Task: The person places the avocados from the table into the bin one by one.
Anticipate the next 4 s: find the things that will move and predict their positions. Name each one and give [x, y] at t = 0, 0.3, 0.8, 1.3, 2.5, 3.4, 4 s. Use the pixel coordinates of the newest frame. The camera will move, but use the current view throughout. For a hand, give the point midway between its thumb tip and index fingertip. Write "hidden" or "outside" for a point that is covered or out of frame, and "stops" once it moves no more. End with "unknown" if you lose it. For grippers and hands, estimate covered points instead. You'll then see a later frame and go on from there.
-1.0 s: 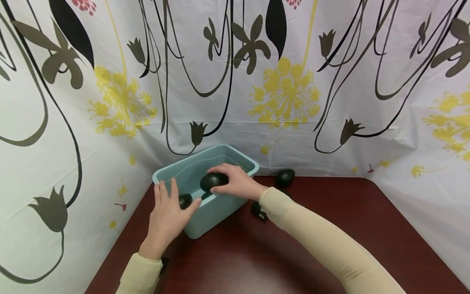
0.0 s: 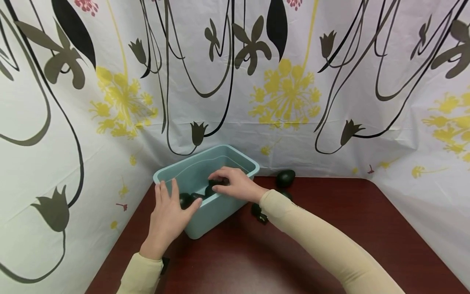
right hand: [215, 184] [215, 184] [219, 183] [226, 184] [251, 185] [266, 194] [270, 199]

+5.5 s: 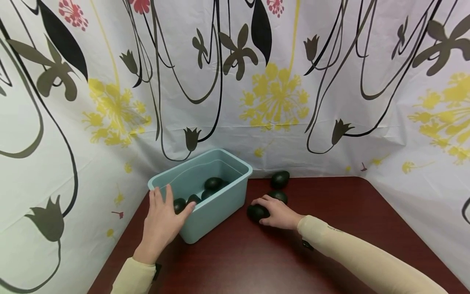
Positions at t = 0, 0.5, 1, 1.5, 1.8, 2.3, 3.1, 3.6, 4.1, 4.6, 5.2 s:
dark green avocado: [258, 212] [259, 210] [258, 208] [256, 202] [253, 195] [245, 181] [236, 172] [230, 171] [228, 173] [225, 172] [222, 173]
right hand: [260, 213] [259, 211] [259, 208] [256, 203] [253, 196] [246, 182] [237, 173] [231, 171] [228, 172] [225, 172] [222, 173]

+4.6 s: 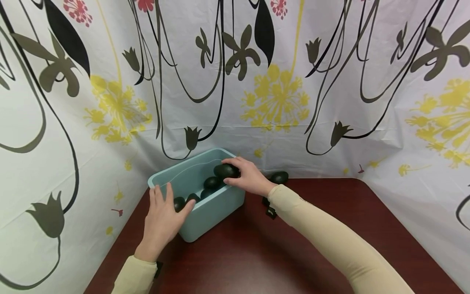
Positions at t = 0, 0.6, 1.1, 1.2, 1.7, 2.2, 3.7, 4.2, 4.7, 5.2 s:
right hand: [227, 171] [223, 172] [224, 174] [224, 174] [229, 177] [238, 182] [268, 198] [274, 199] [275, 199] [278, 199]

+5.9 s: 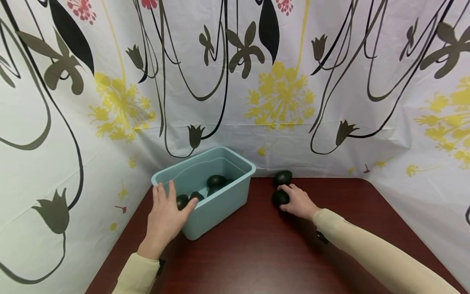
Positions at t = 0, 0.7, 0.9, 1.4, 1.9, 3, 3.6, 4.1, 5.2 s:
dark green avocado: [281, 198] [280, 195] [279, 193] [263, 204] [258, 204] [258, 199] [265, 194] [267, 187] [249, 168]
right hand: [283, 198] [281, 195] [281, 193] [271, 200] [260, 203] [260, 200] [265, 193] [266, 185] [251, 167]

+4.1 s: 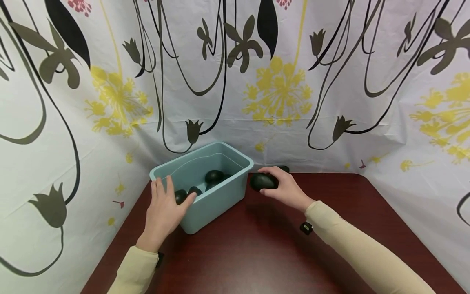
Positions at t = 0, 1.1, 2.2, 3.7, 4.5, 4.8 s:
dark green avocado: [264, 182] [247, 164] [225, 157] [209, 186] stops
right hand: [263, 181] [249, 162] [226, 155] [229, 155] [257, 144] [266, 146]

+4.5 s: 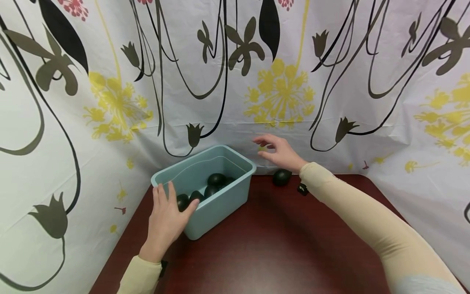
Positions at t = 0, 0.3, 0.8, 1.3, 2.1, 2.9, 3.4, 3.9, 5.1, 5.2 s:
dark green avocado: [282, 176] [282, 176] [282, 176] [282, 176] [285, 179] [287, 182] [287, 179] [288, 177] [277, 165] [276, 164]
right hand: [260, 147] [268, 149] [277, 159] [282, 171] [288, 179] [288, 181] [287, 178] [285, 175] [276, 161] [274, 160]

